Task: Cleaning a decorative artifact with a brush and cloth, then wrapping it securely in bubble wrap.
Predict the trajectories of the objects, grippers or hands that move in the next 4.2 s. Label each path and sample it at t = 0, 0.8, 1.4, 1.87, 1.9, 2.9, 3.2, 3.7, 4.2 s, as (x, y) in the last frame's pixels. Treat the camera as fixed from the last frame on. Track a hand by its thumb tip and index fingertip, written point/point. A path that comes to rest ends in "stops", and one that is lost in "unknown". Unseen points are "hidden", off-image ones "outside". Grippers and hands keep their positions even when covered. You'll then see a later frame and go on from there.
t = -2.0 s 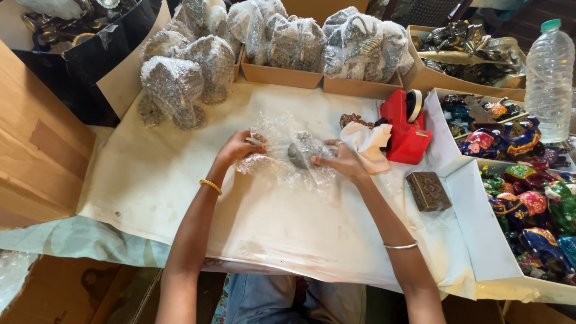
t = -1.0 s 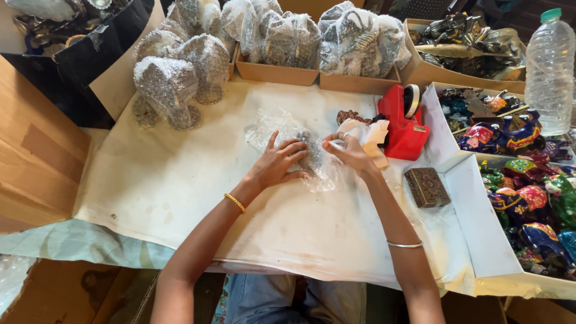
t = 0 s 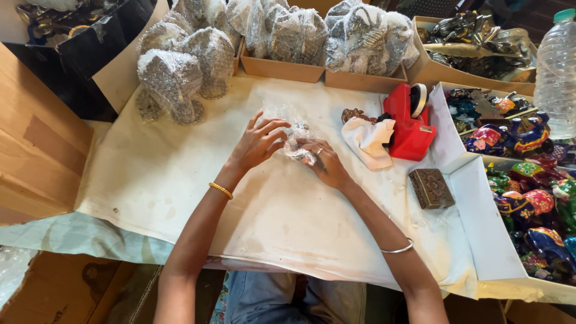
bubble wrap sheet: (290, 135) (292, 138) (282, 127) (295, 137) (292, 139) (295, 130) (302, 126) (305, 132) (300, 130)
left hand: (285, 145)/(283, 140) (296, 150)/(290, 143) (304, 151)/(305, 141) (302, 132)/(294, 119) (295, 128)/(284, 116) (291, 133)/(283, 115) (304, 147)/(304, 129) (303, 151)/(303, 137) (302, 153)/(306, 142)
right hand: (301, 162)/(302, 148) (306, 148)/(310, 140) (304, 152)/(304, 140) (299, 151)/(305, 141) (299, 151)/(306, 142) (299, 149)/(310, 143) (302, 151)/(312, 139) (331, 123)/(334, 111) (305, 134)/(312, 106)

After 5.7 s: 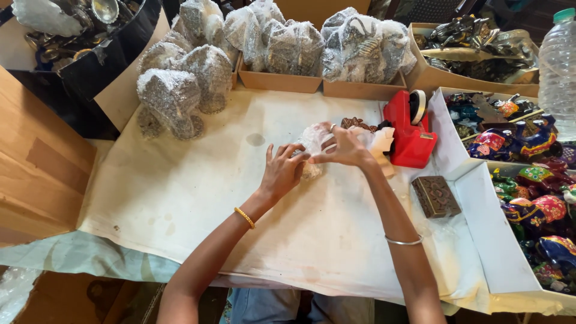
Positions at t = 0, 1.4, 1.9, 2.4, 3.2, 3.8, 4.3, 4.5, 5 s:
bubble wrap sheet: (312, 148) (311, 155) (311, 156) (309, 156) (299, 153) (295, 151) (303, 150) stops
left hand: (302, 164)/(307, 157) (301, 165)/(310, 156) (302, 164)/(308, 151) (304, 163)/(309, 155) (300, 167)/(291, 140) (300, 159)/(295, 149) (302, 161)/(301, 144) (304, 163)/(300, 144) (304, 161)/(301, 153)
right hand: (312, 159)/(321, 129) (325, 148)/(318, 142) (315, 150)/(322, 129) (317, 155)/(314, 144) (303, 178)/(301, 159) (307, 172)/(310, 152) (312, 160)/(325, 144) (313, 161)/(312, 154) (312, 160)/(311, 157)

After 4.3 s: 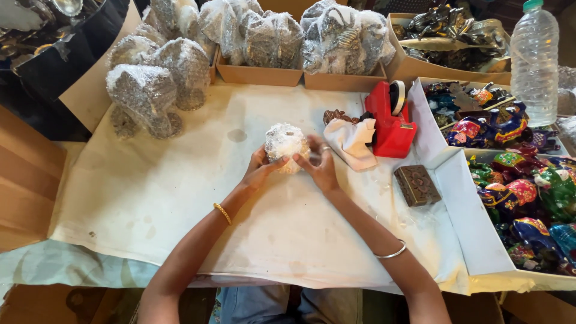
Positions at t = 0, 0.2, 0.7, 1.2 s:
right hand: (296, 156)/(308, 139) (297, 157)/(296, 150) (296, 156)/(296, 152) (339, 129)/(345, 129)

